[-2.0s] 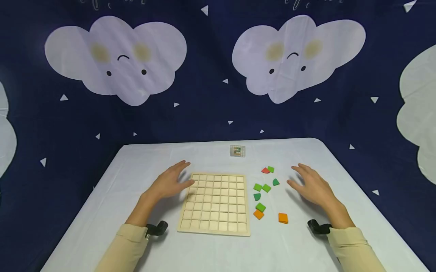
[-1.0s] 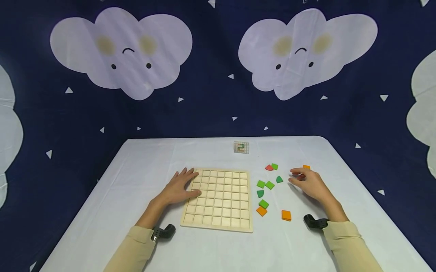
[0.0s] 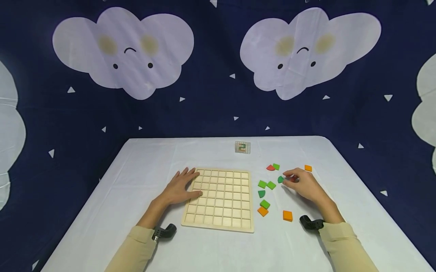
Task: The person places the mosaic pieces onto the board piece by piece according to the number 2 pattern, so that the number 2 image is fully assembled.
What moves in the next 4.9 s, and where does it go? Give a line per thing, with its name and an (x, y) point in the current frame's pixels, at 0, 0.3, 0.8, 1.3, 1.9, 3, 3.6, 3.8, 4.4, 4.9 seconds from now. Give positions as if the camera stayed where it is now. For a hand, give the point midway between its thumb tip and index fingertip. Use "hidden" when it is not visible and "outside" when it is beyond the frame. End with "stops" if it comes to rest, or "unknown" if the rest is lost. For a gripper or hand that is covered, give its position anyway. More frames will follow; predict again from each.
orange square tile: (308, 168) (308, 168) (308, 168) (308, 168) (307, 169) (295, 170) (279, 168) (274, 168) (258, 170) (246, 174)
right hand: (285, 178) (289, 175) (303, 168) (311, 168) (311, 168) (298, 170) (281, 167) (276, 169) (260, 171) (247, 174)

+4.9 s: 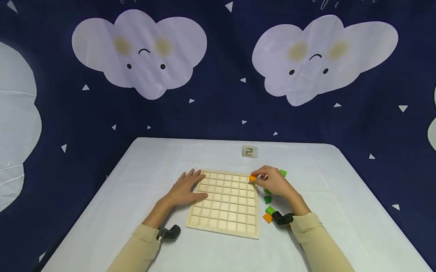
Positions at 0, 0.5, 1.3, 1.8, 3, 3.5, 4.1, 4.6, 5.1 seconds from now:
orange square tile: (253, 178) (242, 179) (229, 182) (223, 183) (219, 183) stops
right hand: (254, 178) (242, 179) (230, 182) (223, 184) (219, 184) (224, 180) (236, 181) (246, 181) (257, 182)

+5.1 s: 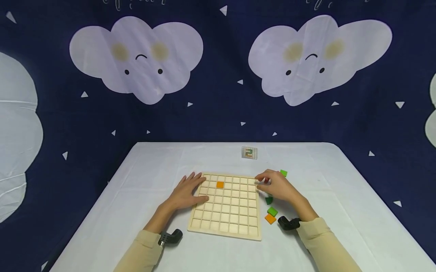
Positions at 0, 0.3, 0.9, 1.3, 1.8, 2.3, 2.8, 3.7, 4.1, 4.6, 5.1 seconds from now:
light green square tile: (270, 190) (270, 190) (270, 190) (269, 190) (267, 189) (261, 186) (252, 186) (236, 186) (232, 185) (228, 185) (227, 184)
right hand: (257, 183) (264, 185) (269, 191) (269, 191) (267, 190) (261, 187) (251, 187) (236, 186) (232, 185) (227, 186) (226, 186)

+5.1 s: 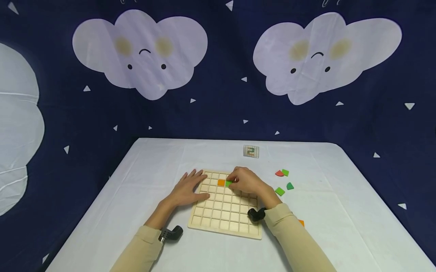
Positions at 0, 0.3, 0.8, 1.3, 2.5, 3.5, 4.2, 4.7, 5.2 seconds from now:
dark green quarter-circle tile: (290, 186) (290, 186) (290, 186) (290, 186) hidden (291, 186) (286, 184) (277, 181) (264, 181)
right hand: (228, 185) (230, 183) (241, 182) (253, 181) (280, 181) (293, 187) (286, 185) (277, 182) (264, 182)

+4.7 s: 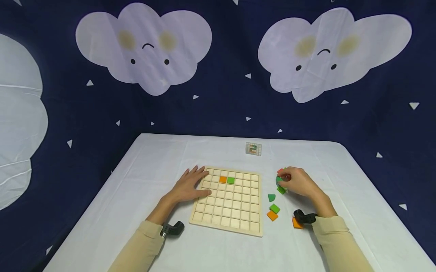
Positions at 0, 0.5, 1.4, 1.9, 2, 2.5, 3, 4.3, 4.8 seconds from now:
dark green quarter-circle tile: (279, 180) (266, 179) (249, 181) (242, 181) (241, 181) stops
right hand: (279, 180) (266, 181) (248, 182) (241, 182) (240, 182) (237, 182) (245, 179) (278, 185) (282, 191)

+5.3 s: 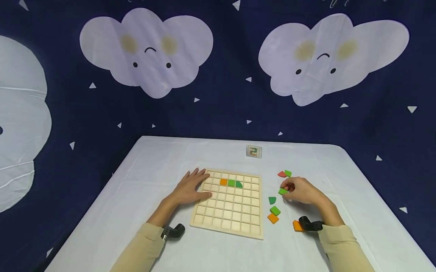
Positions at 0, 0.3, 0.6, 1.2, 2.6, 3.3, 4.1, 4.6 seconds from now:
light green square tile: (283, 191) (280, 190) (274, 189) (265, 187) (242, 189) (239, 191) stops
right hand: (284, 193) (281, 192) (275, 190) (266, 189) (241, 190) (238, 192) (260, 188) (271, 194)

